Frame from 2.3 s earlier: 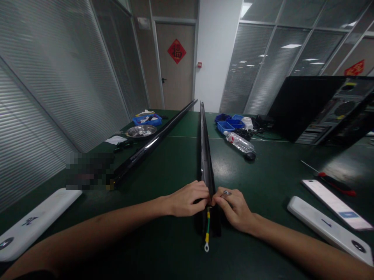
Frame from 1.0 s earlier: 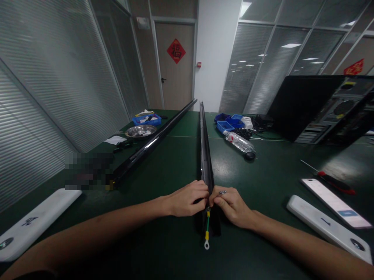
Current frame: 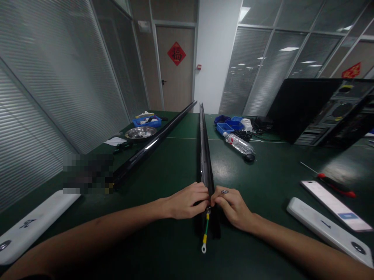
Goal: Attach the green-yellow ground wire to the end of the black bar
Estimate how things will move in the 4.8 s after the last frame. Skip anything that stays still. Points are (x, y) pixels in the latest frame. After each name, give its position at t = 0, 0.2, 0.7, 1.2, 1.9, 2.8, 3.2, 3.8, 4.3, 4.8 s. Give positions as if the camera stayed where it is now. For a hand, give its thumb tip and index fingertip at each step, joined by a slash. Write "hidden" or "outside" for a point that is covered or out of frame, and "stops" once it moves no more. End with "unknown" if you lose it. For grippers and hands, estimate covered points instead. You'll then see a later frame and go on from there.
right hand: (216, 197)/(213, 209) (216, 199)/(213, 210) (215, 200)/(211, 211) (211, 200)/(208, 209) (214, 198)/(211, 210) (209, 199)/(205, 203) (215, 199)/(205, 201) (215, 202)/(209, 208) (213, 203)/(211, 210) (211, 203)/(206, 207)

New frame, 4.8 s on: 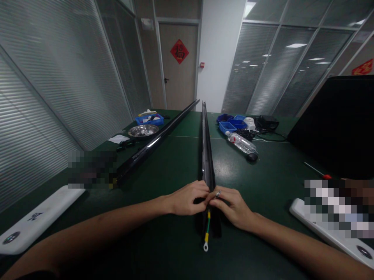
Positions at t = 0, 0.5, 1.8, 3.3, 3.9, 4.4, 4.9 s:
left hand: (209, 206)/(205, 208) (209, 205)/(212, 209) (211, 208)/(206, 209) (209, 205)/(212, 204) (209, 205)/(211, 208) (210, 206)/(209, 209) (210, 207)/(209, 211)

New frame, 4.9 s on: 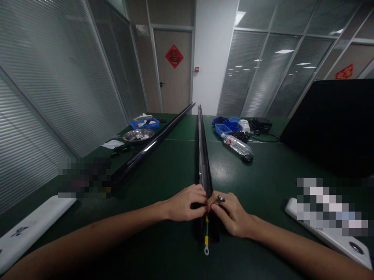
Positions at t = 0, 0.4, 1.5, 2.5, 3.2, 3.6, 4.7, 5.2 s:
right hand: (213, 206)/(210, 214) (219, 206)/(212, 212) (220, 202)/(215, 210) (217, 201)/(212, 210) (212, 201)/(213, 207) (211, 205)/(214, 208) (211, 205)/(214, 210) (217, 198)/(214, 206)

